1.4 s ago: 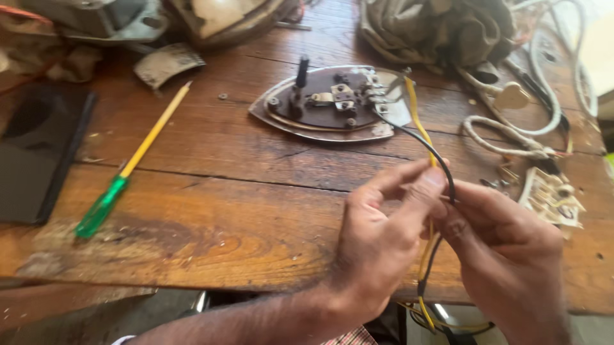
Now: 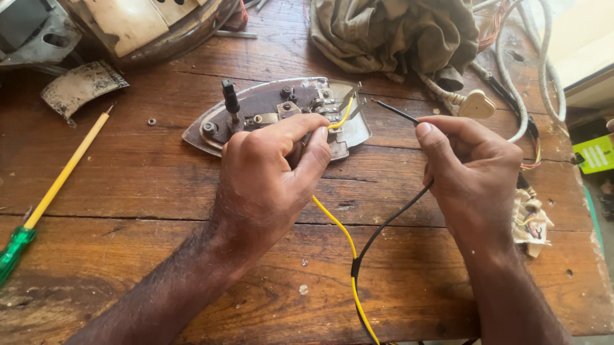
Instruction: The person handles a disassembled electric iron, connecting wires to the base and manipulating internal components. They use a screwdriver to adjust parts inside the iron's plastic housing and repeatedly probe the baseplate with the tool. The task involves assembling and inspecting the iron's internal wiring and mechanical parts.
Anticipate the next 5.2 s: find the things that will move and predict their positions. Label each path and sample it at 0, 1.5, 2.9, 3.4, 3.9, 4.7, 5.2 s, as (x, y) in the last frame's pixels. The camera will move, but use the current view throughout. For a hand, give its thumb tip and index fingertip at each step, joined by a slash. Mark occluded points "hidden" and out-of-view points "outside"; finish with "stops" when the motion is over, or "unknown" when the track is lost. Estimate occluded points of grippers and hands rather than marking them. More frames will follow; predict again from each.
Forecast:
yellow and black wire pair: (345, 233) (355, 230) (368, 235) (367, 238) (366, 229) (323, 234) (314, 235)
left hand: (325, 135)/(327, 121) (363, 155)/(365, 146) (374, 169)/(374, 152) (373, 172)/(372, 153) (367, 172)/(349, 137) (330, 150)/(338, 125) (327, 163)/(337, 144)
right hand: (423, 128)/(421, 122) (405, 145)/(386, 144) (383, 141)/(370, 161) (374, 143)/(367, 166) (383, 144)/(379, 135) (406, 141)/(407, 130) (380, 151)/(381, 139)

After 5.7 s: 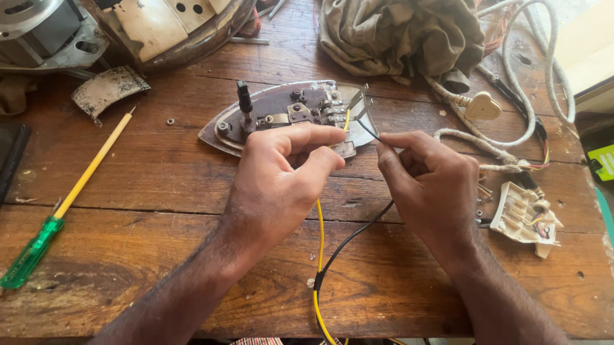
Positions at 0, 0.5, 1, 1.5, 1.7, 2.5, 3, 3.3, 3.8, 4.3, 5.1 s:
yellow and black wire pair: (321, 230) (322, 230) (331, 227) (354, 224) (352, 224) (329, 225) (327, 225) (331, 225) (328, 232) (357, 223) (357, 237)
left hand: (331, 155)/(344, 138) (332, 153)/(347, 136) (342, 154)/(351, 133) (366, 168)/(359, 146) (351, 162)/(354, 137) (312, 121)/(310, 110) (312, 119)/(311, 109) (318, 120)/(318, 104) (342, 146)/(355, 134) (373, 163)/(378, 151) (385, 173)/(386, 150)
right hand: (384, 150)/(385, 137) (384, 151)/(384, 139) (394, 146)/(395, 131) (419, 139)/(411, 125) (421, 134)/(412, 124) (417, 130)/(409, 121) (414, 131)/(405, 123) (410, 130)/(403, 123) (404, 141)/(392, 133) (405, 141)/(387, 140) (391, 137)/(381, 157)

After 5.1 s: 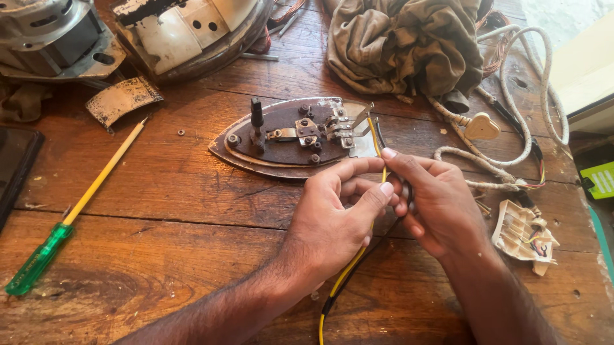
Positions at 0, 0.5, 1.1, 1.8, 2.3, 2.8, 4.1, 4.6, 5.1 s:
yellow and black wire pair: (362, 251) (371, 235) (369, 228) (371, 227) (370, 232) (370, 233) stops
left hand: (390, 189)/(391, 167) (375, 195)/(376, 175) (295, 163)/(303, 146) (261, 111)/(270, 88) (260, 112)/(256, 96) (265, 109)/(261, 96) (265, 105)/(268, 89) (268, 109)/(263, 98) (261, 109)/(269, 100)
right hand: (395, 154)/(385, 173) (390, 156)/(391, 184) (381, 158)/(374, 175) (379, 159)/(374, 173) (380, 157)/(373, 170) (380, 157)/(373, 170) (376, 155)/(370, 171) stops

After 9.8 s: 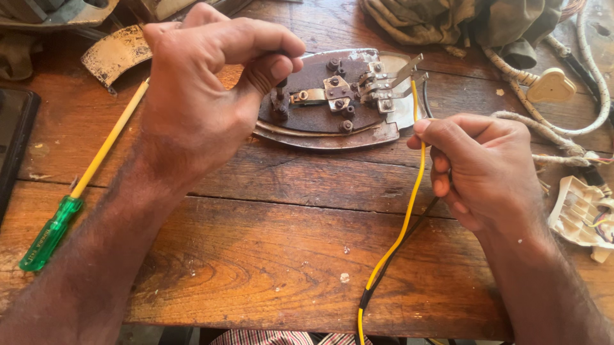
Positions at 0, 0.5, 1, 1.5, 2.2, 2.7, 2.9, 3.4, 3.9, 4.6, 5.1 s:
left hand: (293, 67)/(297, 56) (286, 68)/(304, 46) (297, 63)/(302, 45) (294, 65)/(298, 42) (295, 60)/(303, 51) (297, 71)/(304, 52) (305, 63)/(300, 57) (297, 70)/(298, 50) (308, 73)/(287, 56) (305, 76)/(284, 53) (294, 72)/(296, 62)

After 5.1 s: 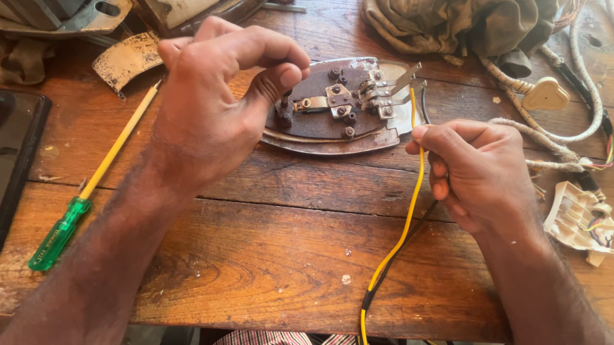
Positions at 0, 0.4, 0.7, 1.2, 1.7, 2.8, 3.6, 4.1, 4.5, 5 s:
left hand: (299, 80)/(302, 70) (311, 73)/(304, 60) (298, 73)/(297, 67) (304, 70)/(304, 61) (297, 74)/(307, 58) (298, 79)/(302, 65) (296, 74)/(296, 63) (303, 78)/(307, 62) (311, 80)/(298, 64) (311, 88)/(288, 61)

